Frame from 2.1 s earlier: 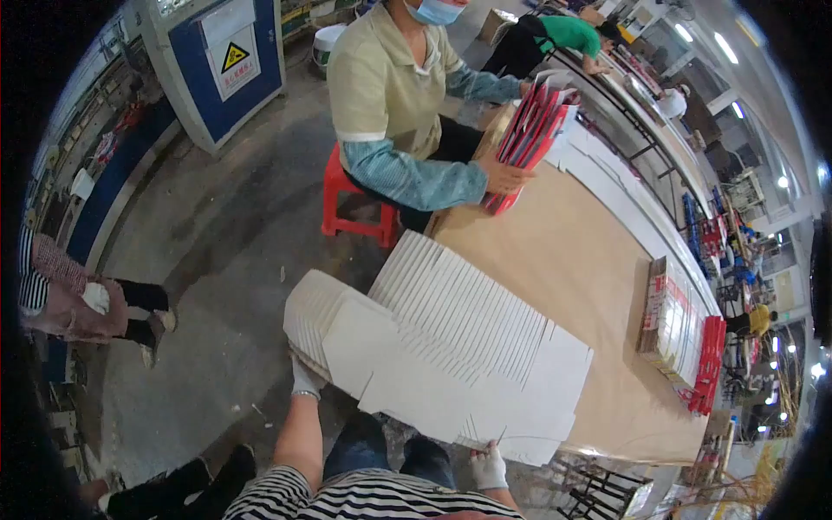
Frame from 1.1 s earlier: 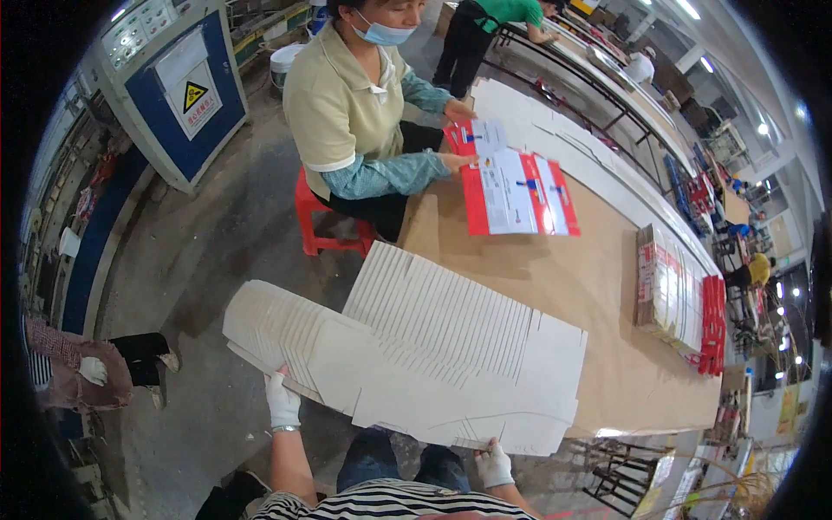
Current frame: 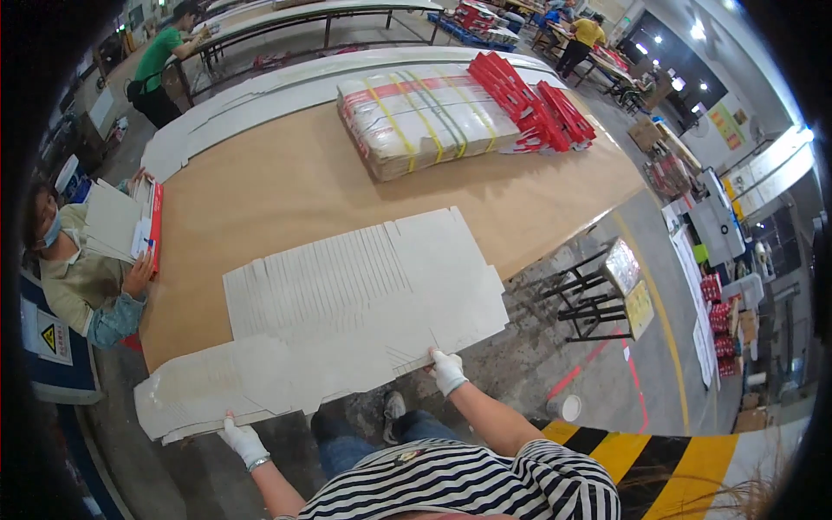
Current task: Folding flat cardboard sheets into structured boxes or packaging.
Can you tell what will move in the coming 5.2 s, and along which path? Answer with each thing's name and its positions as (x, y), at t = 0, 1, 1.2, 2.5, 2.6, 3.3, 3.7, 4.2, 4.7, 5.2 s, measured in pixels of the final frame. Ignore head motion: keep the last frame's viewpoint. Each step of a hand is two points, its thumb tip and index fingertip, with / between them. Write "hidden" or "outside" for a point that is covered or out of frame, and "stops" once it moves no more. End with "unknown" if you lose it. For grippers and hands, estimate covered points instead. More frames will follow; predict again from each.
fanned stack of white cardboard blanks: (341, 325) (425, 314) (423, 314) (422, 331) stops
red and white printed carton: hidden hidden hidden (510, 70) (512, 66) (515, 70) (512, 72) (522, 71) (511, 29) (426, 128)
left hand: (224, 410)/(223, 406) (364, 388)/(348, 385) (352, 403)/(350, 398) (327, 436)/(317, 433) (326, 432)/(316, 429) (327, 427)/(317, 424) (318, 397)/(309, 395) (312, 393)/(300, 389) (356, 231)/(344, 203) (386, 145)/(380, 136)
right hand: (429, 347)/(432, 352) (551, 298)/(557, 301) (564, 177)/(566, 176) (521, 92)/(522, 87) (524, 88)/(524, 82) (527, 96)/(530, 96) (522, 87)/(527, 82) (540, 83)/(541, 78) (562, 40)/(555, 30) (396, 76)/(383, 72)

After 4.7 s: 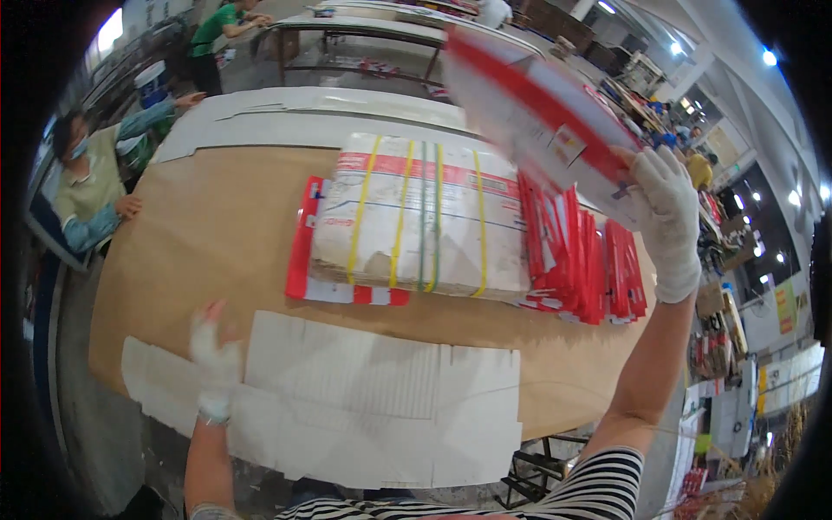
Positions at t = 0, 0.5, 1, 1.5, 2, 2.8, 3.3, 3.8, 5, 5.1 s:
red and white printed carton: (546, 123) (281, 279) (231, 287) (243, 309) (223, 285) (233, 305) (216, 286) (233, 308) (246, 338) (245, 337)
left hand: (227, 335)/(221, 304) (251, 272)/(254, 254) (212, 303)/(208, 284) (221, 317)/(211, 292) (213, 301)/(198, 274) (223, 313)/(212, 294) (199, 293)/(187, 274) (223, 312)/(207, 272) (223, 312)/(221, 293) (223, 311)/(220, 292)
right hand: (638, 176)/(629, 149) (246, 189)/(223, 182) (215, 235)/(204, 222) (224, 262)/(225, 245) (244, 293)/(217, 252) (246, 308)/(237, 278) (237, 293)/(221, 257) (241, 291)/(224, 263) (246, 302)/(244, 285) (246, 301)/(244, 285)

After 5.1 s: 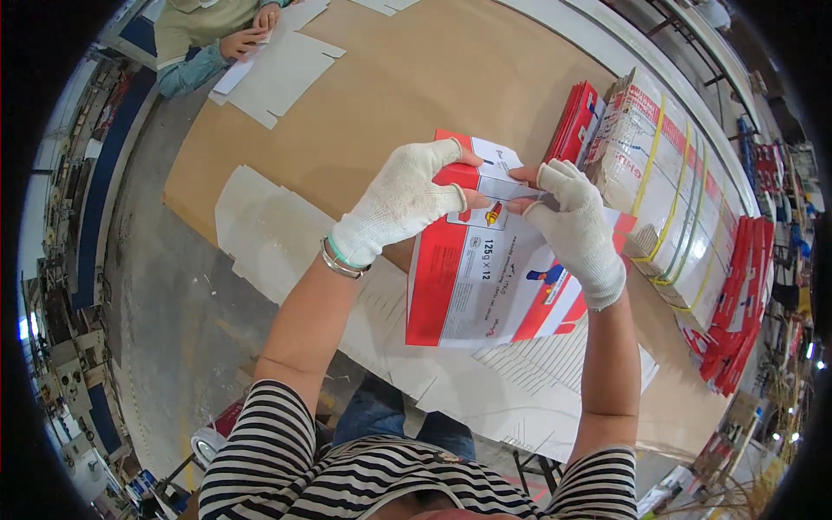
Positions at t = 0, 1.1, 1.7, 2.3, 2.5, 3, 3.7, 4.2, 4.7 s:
red and white printed carton: (494, 253) (469, 143) (448, 144) (445, 144) (448, 145) (458, 161) (415, 125) (511, 192) (663, 435)
left hand: (477, 203)/(475, 171) (452, 166)/(451, 139) (429, 167)/(426, 111) (406, 144)/(421, 109) (405, 131)/(419, 100) (409, 111)/(411, 90) (405, 127)/(405, 118) (513, 318)/(542, 285) (634, 432)/(671, 419)
right hand: (517, 207)/(520, 182) (489, 173)/(485, 141) (474, 168)/(471, 118) (468, 144)/(464, 106) (463, 132)/(458, 96) (448, 114)/(443, 89) (460, 129)/(442, 49) (580, 303)/(592, 284) (649, 476)/(662, 468)

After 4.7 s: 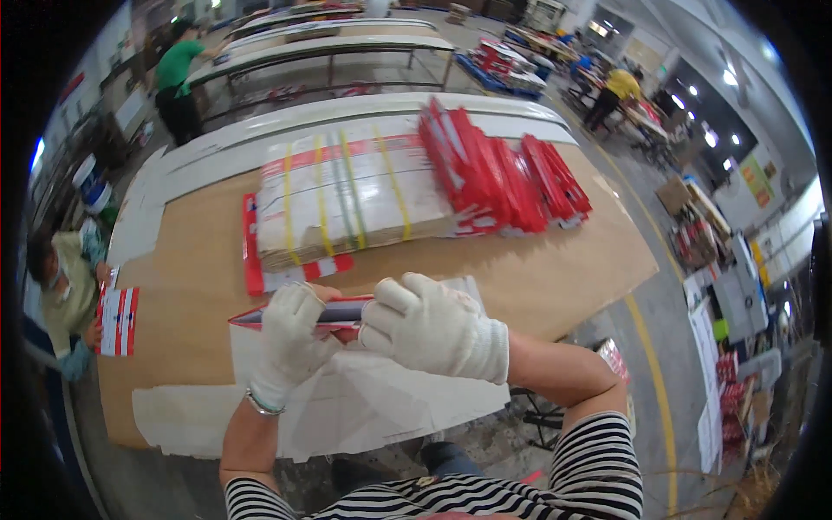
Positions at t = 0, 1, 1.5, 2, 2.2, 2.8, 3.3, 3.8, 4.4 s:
red and white printed carton: (335, 312) (604, 279) (610, 271) (592, 222) (594, 220) (601, 221) (580, 193) (595, 240) (595, 240)
left hand: (345, 335)/(333, 298) (512, 248)/(518, 222) (592, 227)/(594, 208) (576, 229)/(576, 223) (574, 235)/(575, 226) (581, 227)/(580, 225) (583, 214)/(582, 213) (576, 230)/(577, 216) (576, 225)/(571, 221)
right hand: (388, 343)/(379, 327) (654, 296)/(650, 288) (645, 286)/(645, 277) (624, 233)/(624, 224) (625, 229)/(625, 221) (628, 234)/(629, 228) (601, 211)/(601, 207) (630, 261)/(629, 252) (626, 263)/(626, 255)

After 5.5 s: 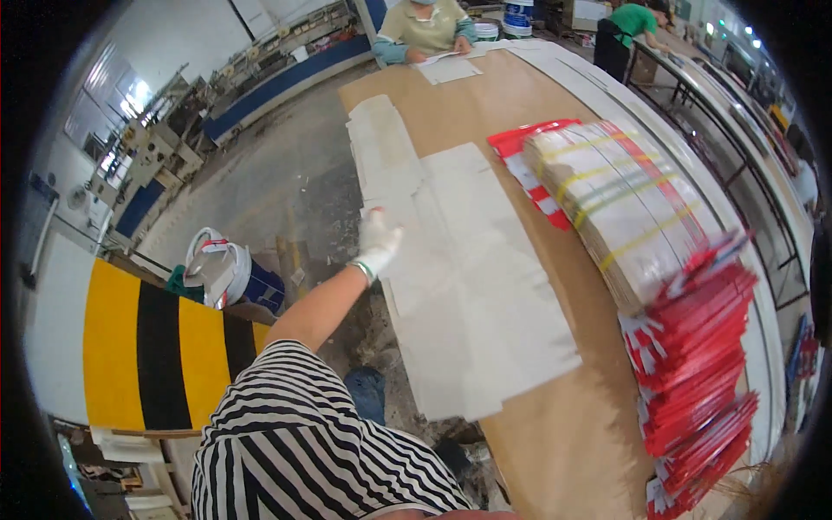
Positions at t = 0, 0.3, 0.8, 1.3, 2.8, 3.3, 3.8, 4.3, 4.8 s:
fanned stack of white cardboard blanks: (458, 266) (454, 241) (451, 247) (466, 278) (525, 373) (524, 370) (520, 373) (515, 378) (514, 380)
left hand: (400, 228)/(381, 210) (378, 201)/(374, 204) (383, 191)/(388, 193) (391, 224)/(395, 223) (438, 292)/(435, 299) (436, 285)/(437, 284) (427, 278)/(435, 282) (418, 276)/(427, 280) (403, 306)/(403, 306)
right hand: (489, 462)/(497, 458) (433, 410)/(432, 409) (438, 370)/(430, 364) (452, 420)/(449, 415) outside outside outside outside outside

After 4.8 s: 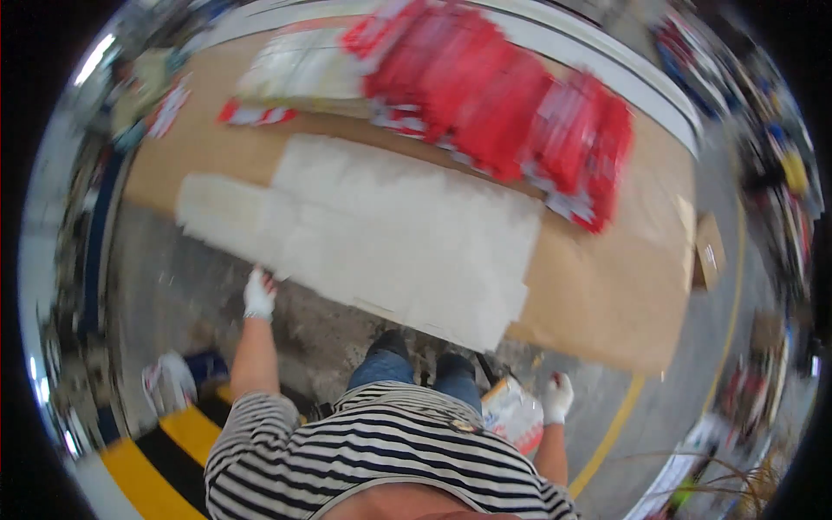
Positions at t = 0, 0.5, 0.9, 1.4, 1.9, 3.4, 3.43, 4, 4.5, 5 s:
fanned stack of white cardboard blanks: (377, 240) (376, 226) (380, 225) (376, 218) (377, 223) (420, 255) (422, 256) (440, 252) stops
left hand: (255, 266)/(262, 268) (262, 248)/(266, 252) (260, 239)/(265, 246) (272, 240)/(263, 231) (281, 241)/(276, 233) (321, 273)/(311, 265) (321, 273)/(311, 267) (448, 305)/(440, 278) (523, 351)/(509, 312) (548, 364)/(550, 342)
right hand: (552, 381)/(554, 375) (548, 315)/(552, 303) (536, 315)/(550, 307) (544, 311)/(556, 304) (553, 319)/(564, 317) (628, 323)/(643, 322) (629, 322)/(643, 320) (631, 326)/(646, 324) (620, 297)/(630, 280) (615, 297)/(617, 290)

